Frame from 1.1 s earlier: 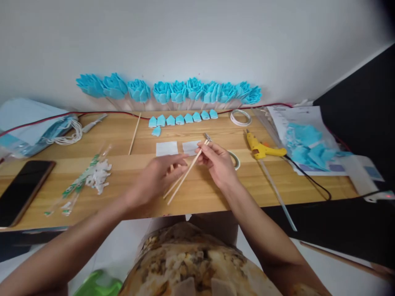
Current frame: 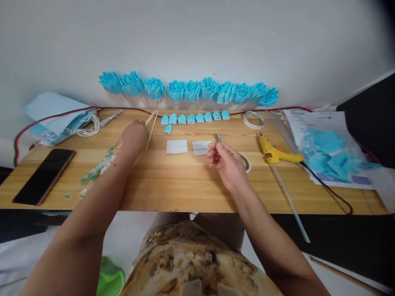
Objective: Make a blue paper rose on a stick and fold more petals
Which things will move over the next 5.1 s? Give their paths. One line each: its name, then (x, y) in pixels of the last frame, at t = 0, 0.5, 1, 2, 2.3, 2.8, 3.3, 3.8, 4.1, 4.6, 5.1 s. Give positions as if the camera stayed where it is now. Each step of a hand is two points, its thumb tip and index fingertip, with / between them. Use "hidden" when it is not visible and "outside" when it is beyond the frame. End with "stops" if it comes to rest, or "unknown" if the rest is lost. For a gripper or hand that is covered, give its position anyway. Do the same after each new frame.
bunch of wooden sticks: (144, 126) (148, 126) (153, 127) (230, 171) (213, 177) (155, 171) stops
white-handled scissors: (234, 153) (234, 153) (234, 153) (234, 153) (234, 153) (234, 153) (234, 153) (228, 154) (234, 153) (224, 147) (224, 147)
left hand: (143, 130)/(144, 130) (146, 132)/(146, 130) (146, 138)/(151, 136) (164, 184)/(166, 183) (159, 183)/(161, 183) (167, 197)/(168, 173) (166, 195)/(169, 175) (187, 185)/(196, 172) (203, 188)/(212, 176) (204, 182)/(209, 177) (195, 151)/(199, 155)
right hand: (217, 143)/(209, 146) (219, 142)/(211, 145) (227, 141)/(217, 145) (256, 186)/(244, 183) (239, 188)/(231, 186) (171, 188)/(168, 172) (217, 164)/(210, 157) (233, 164)/(233, 152) (240, 162)/(241, 152) (213, 130)/(208, 129) (209, 141)/(208, 143)

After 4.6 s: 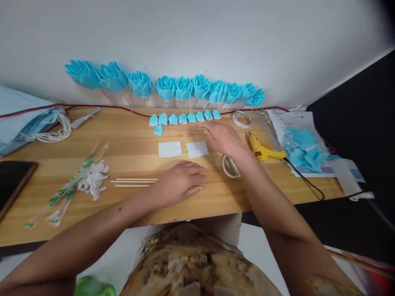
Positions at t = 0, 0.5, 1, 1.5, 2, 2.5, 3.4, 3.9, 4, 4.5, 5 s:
blue and white paper piece: (197, 149) (196, 150) (186, 148) (184, 147) (183, 148) (176, 133) (176, 137) (178, 138) stops
left hand: (203, 187)/(206, 181) (192, 156)/(196, 159) (191, 150)/(186, 137) (187, 146)/(186, 143) (183, 149)/(187, 140) (178, 137)/(179, 130) (178, 140)/(175, 131) (181, 140)/(178, 132) (182, 140)/(178, 132) (182, 144)/(177, 125) (182, 146)/(179, 127)
right hand: (207, 131)/(201, 129) (203, 142)/(201, 144) (193, 142)/(193, 144) (189, 144)/(188, 143) (196, 144)/(195, 148) (200, 133)/(197, 121) (190, 143)/(188, 143) (191, 142)/(191, 137) (191, 142)/(190, 132) (191, 142)/(188, 126) (189, 145)/(184, 127)

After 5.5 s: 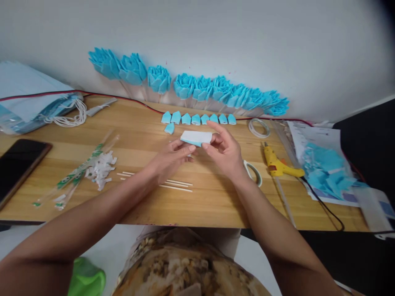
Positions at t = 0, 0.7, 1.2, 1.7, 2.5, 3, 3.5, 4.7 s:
left hand: (198, 148)/(197, 145) (194, 142)/(197, 142) (194, 141)/(198, 142) (193, 141)/(195, 143) (191, 138)/(191, 141) (191, 138)/(194, 141) (196, 144)/(196, 144) (194, 145)/(193, 150)
right hand: (201, 144)/(204, 122) (198, 148)/(200, 125) (202, 144)/(202, 124) (203, 143)/(203, 124) (211, 138)/(207, 122) (203, 144)/(205, 122) (201, 144)/(204, 122) (198, 149)/(198, 150)

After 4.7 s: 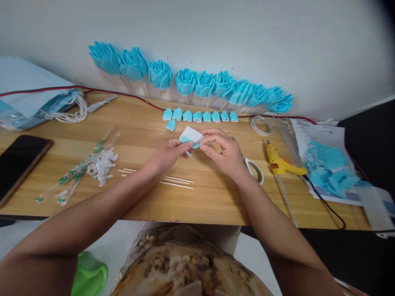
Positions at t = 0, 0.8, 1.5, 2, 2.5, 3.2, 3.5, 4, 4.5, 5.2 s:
blue and white paper piece: (191, 137) (195, 136) (200, 145) (200, 148) (198, 150) (197, 150) (195, 152) (195, 146) (197, 142) (201, 142)
left hand: (196, 142)/(195, 147) (200, 146)/(194, 150) (199, 147)/(194, 154) (201, 148)/(192, 157) (203, 145)/(193, 157) (204, 143)/(195, 155) (202, 144)/(196, 152) (198, 140)/(192, 149) (197, 142)/(192, 149) (194, 137)/(192, 151)
right hand: (200, 146)/(200, 147) (200, 143)/(199, 127) (202, 141)/(199, 132) (201, 144)/(201, 140) (204, 148)/(201, 148) (204, 149)/(200, 151) (203, 150)/(198, 149) (197, 145)/(199, 150) (197, 146)/(203, 151) (201, 140)/(206, 151)

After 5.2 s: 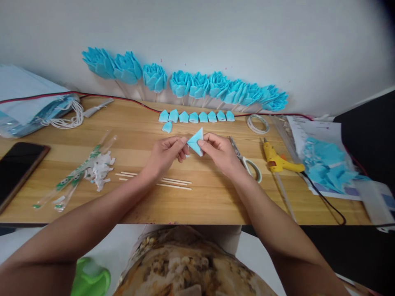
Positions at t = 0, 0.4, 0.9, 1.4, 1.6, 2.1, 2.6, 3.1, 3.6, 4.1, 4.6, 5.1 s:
blue and white paper piece: (196, 142) (197, 142) (195, 142) (194, 141) (194, 143) (192, 137) (190, 135) (191, 136) (193, 137) (195, 139) (194, 139) (196, 142)
right hand: (196, 141)/(202, 152) (196, 140)/(202, 151) (201, 137)/(202, 152) (201, 138)/(199, 136) (199, 142)/(200, 134) (193, 149)/(197, 139) (196, 145)/(195, 147) (194, 146)/(195, 145) (196, 143)/(200, 145) (197, 144)/(191, 140) (192, 147)/(192, 144) (195, 142)/(199, 147)

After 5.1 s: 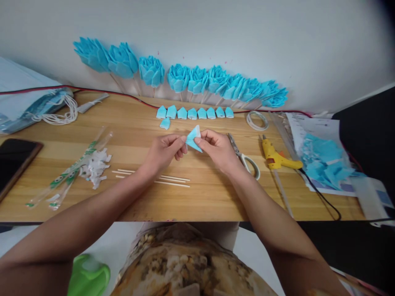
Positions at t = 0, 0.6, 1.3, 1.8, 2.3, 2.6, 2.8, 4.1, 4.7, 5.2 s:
blue and white paper piece: (194, 139) (193, 139) (191, 141) (192, 142) (192, 148) (190, 142) (191, 143) (186, 135) stops
left hand: (189, 137)/(185, 151) (189, 139)/(186, 147) (191, 140)/(185, 147) (193, 141)/(187, 147) (196, 147)/(188, 152) (191, 141)/(184, 147) (192, 140)/(185, 148) (189, 135)/(181, 141) (190, 139)/(183, 147) (192, 140)/(184, 148)
right hand: (193, 139)/(197, 144) (192, 138)/(197, 145) (192, 138)/(195, 148) (191, 141)/(199, 149) (193, 137)/(196, 143) (201, 130)/(199, 141) unknown

